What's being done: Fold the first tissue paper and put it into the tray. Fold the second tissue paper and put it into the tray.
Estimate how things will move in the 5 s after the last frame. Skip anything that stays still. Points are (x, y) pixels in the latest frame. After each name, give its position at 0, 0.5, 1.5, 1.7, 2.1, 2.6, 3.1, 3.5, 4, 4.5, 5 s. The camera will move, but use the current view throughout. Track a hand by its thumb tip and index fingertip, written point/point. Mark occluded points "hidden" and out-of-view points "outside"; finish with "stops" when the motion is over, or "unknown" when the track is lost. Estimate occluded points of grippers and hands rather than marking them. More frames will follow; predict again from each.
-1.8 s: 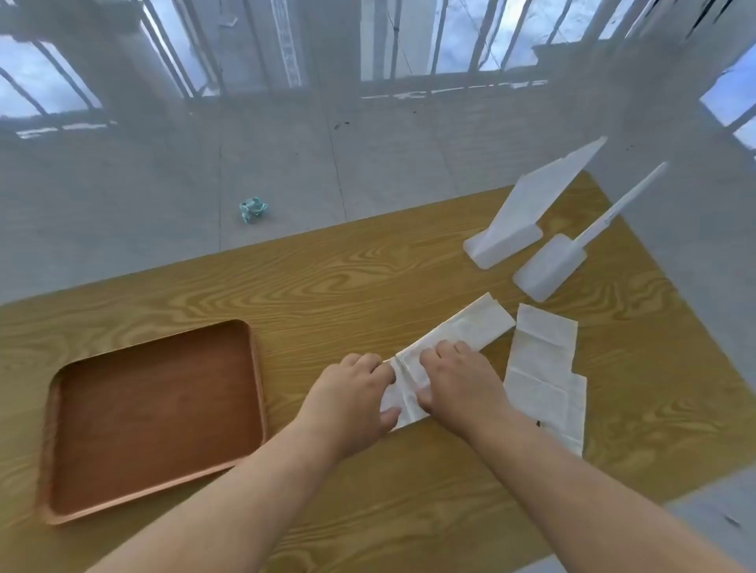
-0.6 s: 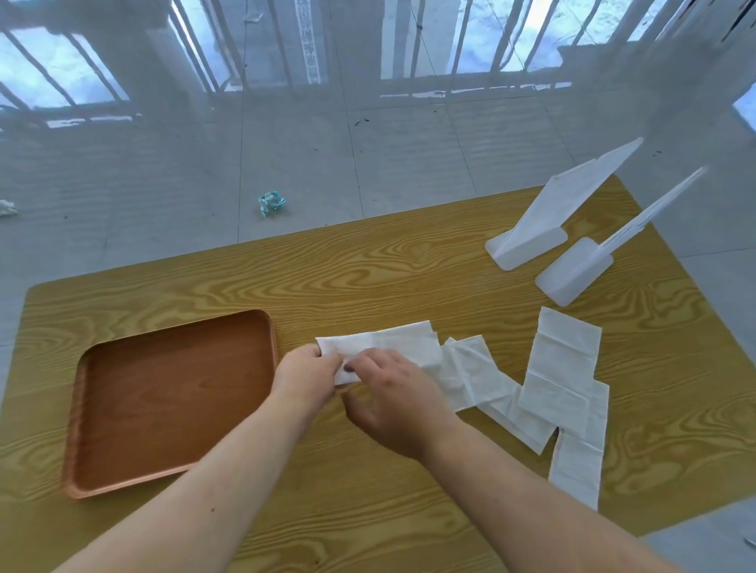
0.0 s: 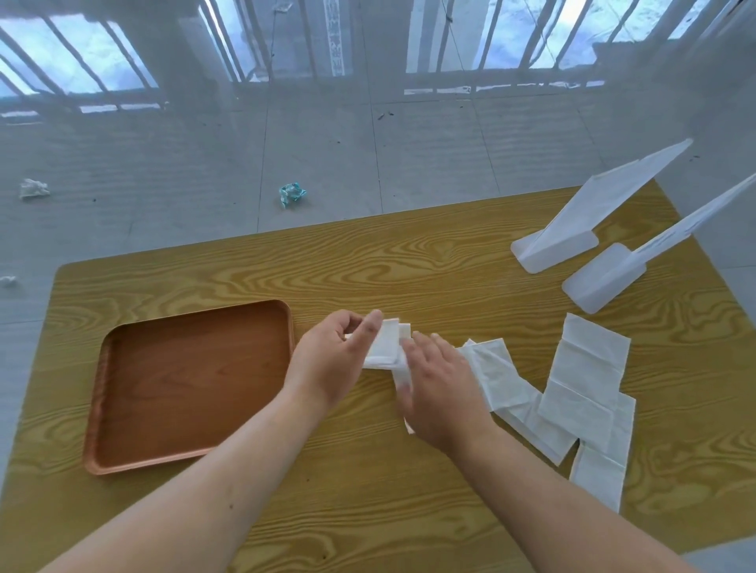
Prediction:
white tissue paper: (383, 344) (379, 340) (211, 379) (201, 371) (207, 381) stops
white tissue paper: (484, 377) (484, 377) (484, 377) (484, 377) (452, 379) (382, 384) (379, 382) (375, 381) (376, 386) (391, 390) (391, 390)
white tissue paper: (532, 419) (532, 419) (532, 419) (532, 419) (532, 419) (424, 420) (438, 425) (509, 390) stops
left hand: (374, 311)/(369, 336) (371, 343)/(359, 342) (170, 385)/(145, 381) (237, 411)/(225, 376) (402, 456)/(417, 406) (363, 407)/(347, 391) (375, 434)/(374, 377) (373, 437)/(365, 378) (345, 378)/(311, 361) (353, 375)/(349, 364) (362, 365)/(357, 328)
right hand: (402, 377)/(404, 334) (402, 383)/(383, 341) (229, 372)/(240, 382) (287, 392)/(297, 378) (428, 417)/(439, 384) (434, 424)/(427, 384) (437, 476)/(441, 418) (485, 453)/(515, 401) (399, 449)/(413, 392) (403, 459)/(424, 402) (389, 464)/(405, 406)

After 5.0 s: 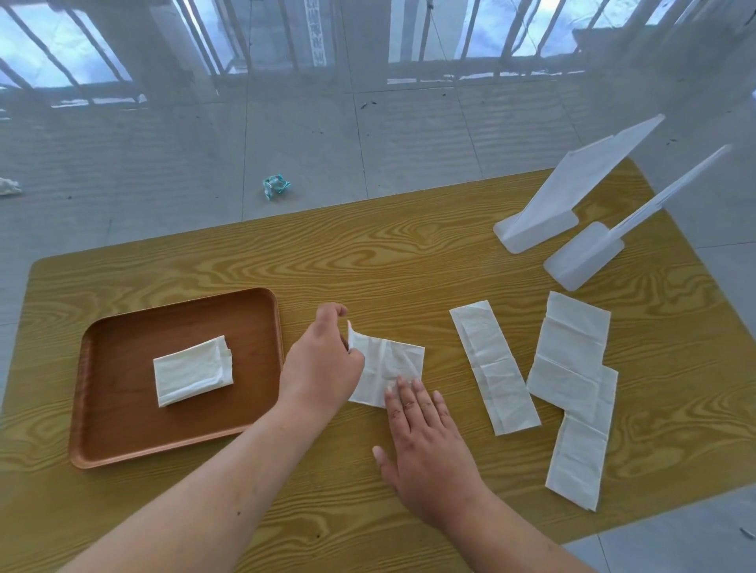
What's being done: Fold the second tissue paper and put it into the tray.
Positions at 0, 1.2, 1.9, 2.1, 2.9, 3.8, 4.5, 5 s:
white tissue paper: (378, 370) (374, 365) (369, 365) (370, 363) (389, 362) (391, 375) (393, 375) (390, 359)
left hand: (348, 348)/(342, 311) (356, 363)/(352, 353) (376, 393)/(354, 360) (372, 378)/(353, 364) (389, 390)/(377, 360) (375, 362)/(359, 351) (381, 403)/(374, 402) (371, 358)/(363, 360)
right hand: (378, 443)/(392, 386) (403, 439)/(388, 393) (405, 432)/(386, 388) (404, 437)/(387, 394) (403, 434)/(389, 418) (411, 351)/(408, 353) (398, 432)/(405, 411) (417, 355)/(417, 357)

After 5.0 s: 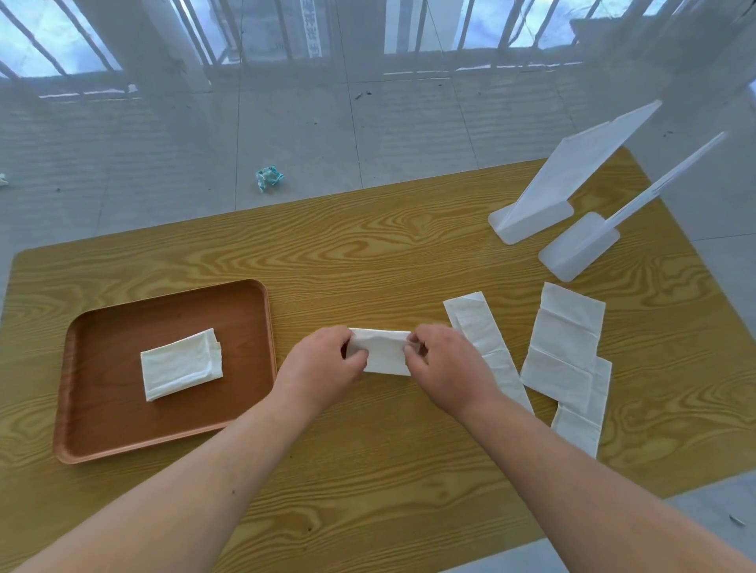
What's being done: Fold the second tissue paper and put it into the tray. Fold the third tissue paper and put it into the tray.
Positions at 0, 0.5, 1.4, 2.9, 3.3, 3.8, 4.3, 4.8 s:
white tissue paper: (382, 351) (382, 350) (321, 340) (181, 365) stops
white tissue paper: (490, 351) (490, 351) (490, 351) (384, 361) (362, 367) (356, 368) (371, 369) (363, 357)
left hand: (363, 350)/(354, 352) (367, 367)/(359, 371) (311, 345)/(269, 315) (353, 385)/(357, 347) (337, 375)/(318, 338) (327, 352)/(322, 332) (332, 350)/(332, 323) (384, 447)/(371, 388)
right hand: (409, 347)/(410, 349) (409, 370)/(405, 355) (330, 349)/(321, 342) (366, 412)/(359, 365) (393, 411)/(375, 373) (381, 417)/(361, 375) (402, 419)/(386, 390) (403, 400)/(386, 383)

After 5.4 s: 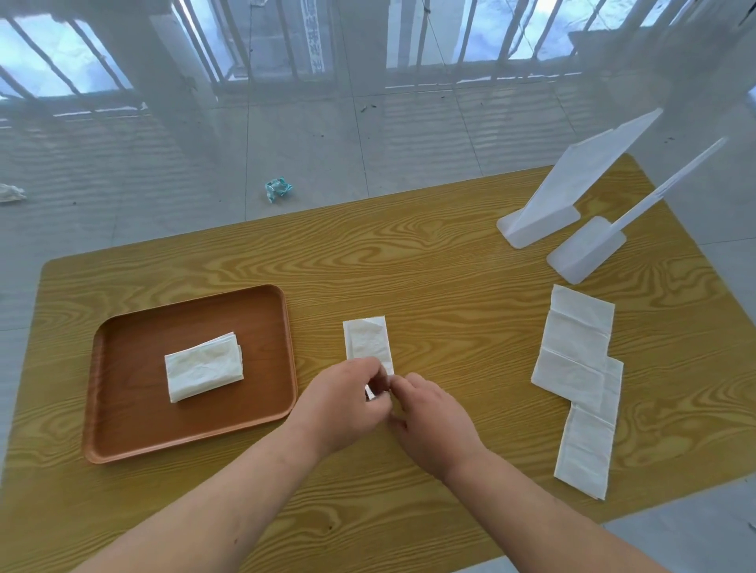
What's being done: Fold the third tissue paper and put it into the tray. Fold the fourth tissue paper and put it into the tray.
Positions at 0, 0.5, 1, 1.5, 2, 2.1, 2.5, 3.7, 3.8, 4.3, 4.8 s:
white tissue paper: (369, 350) (372, 354) (352, 361) (354, 366) (335, 354) (304, 349) (186, 361) (203, 369) stops
white tissue paper: (574, 345) (574, 345) (574, 345) (574, 345) (574, 345) (574, 345) (574, 345) (574, 345) (574, 345) (439, 332) (394, 365)
left hand: (389, 396)/(383, 394) (366, 376)/(361, 351) (380, 402)/(370, 359) (351, 367)/(330, 351) (325, 357)/(315, 320) (292, 349)/(277, 321) (184, 361)/(177, 369) (411, 401)/(390, 333) (405, 400)/(387, 334) (391, 401)/(379, 339) (373, 378)/(336, 349)
right hand: (391, 410)/(378, 388) (395, 349)/(406, 342) (394, 382)/(388, 354) (370, 422)/(376, 367) (351, 363)/(369, 317) (327, 358)/(336, 332) (232, 354)/(232, 362) (453, 388)/(474, 345) (445, 384)/(468, 339) (415, 410)/(419, 365) (428, 410)/(416, 377)

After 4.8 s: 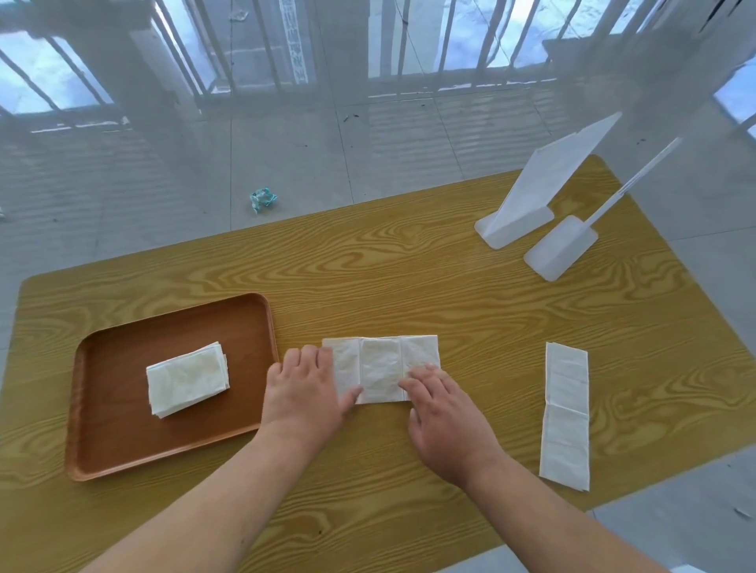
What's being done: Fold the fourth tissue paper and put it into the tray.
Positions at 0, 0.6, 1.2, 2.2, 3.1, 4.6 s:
white tissue paper: (380, 367) (385, 372) (382, 375) (378, 378) (377, 374) (174, 384)
left hand: (359, 381)/(322, 354) (360, 361)/(349, 336) (361, 355)/(353, 377) (362, 387)/(337, 380) (358, 388)/(350, 384) (157, 389)/(147, 414)
right hand: (413, 410)/(401, 378) (406, 421)/(392, 391) (409, 421)/(392, 395) (398, 429)/(380, 396) (396, 422)/(376, 376) (197, 369)/(210, 373)

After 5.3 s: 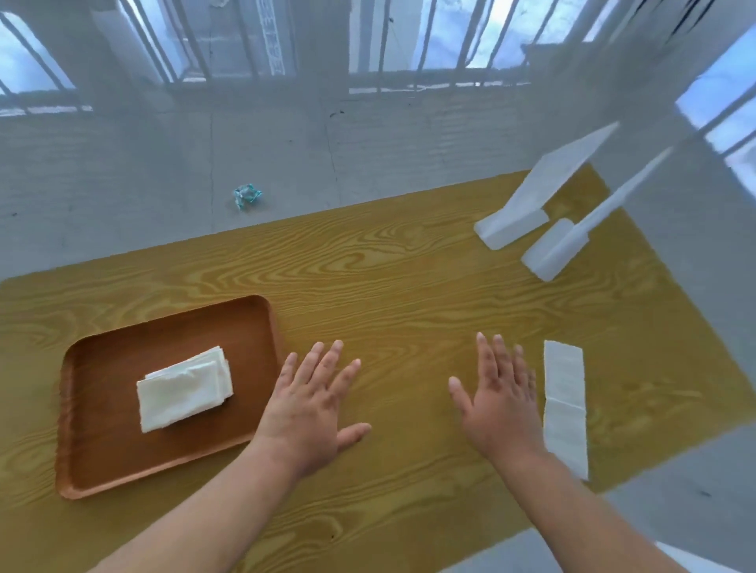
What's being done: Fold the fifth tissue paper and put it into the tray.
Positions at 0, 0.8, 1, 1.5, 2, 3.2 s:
white tissue paper: (566, 408) (401, 368) (376, 365) (372, 373) (390, 360) (378, 359)
left hand: (370, 422)/(355, 356) (384, 436)/(372, 358) (370, 403)/(341, 356) (352, 365)/(315, 348) (389, 361)/(375, 322) (369, 367)/(359, 348)
right hand: (456, 378)/(488, 334) (384, 422)/(369, 377) (386, 419)/(374, 384) (395, 426)/(377, 389) (392, 426)/(373, 381) (391, 359)/(395, 347)

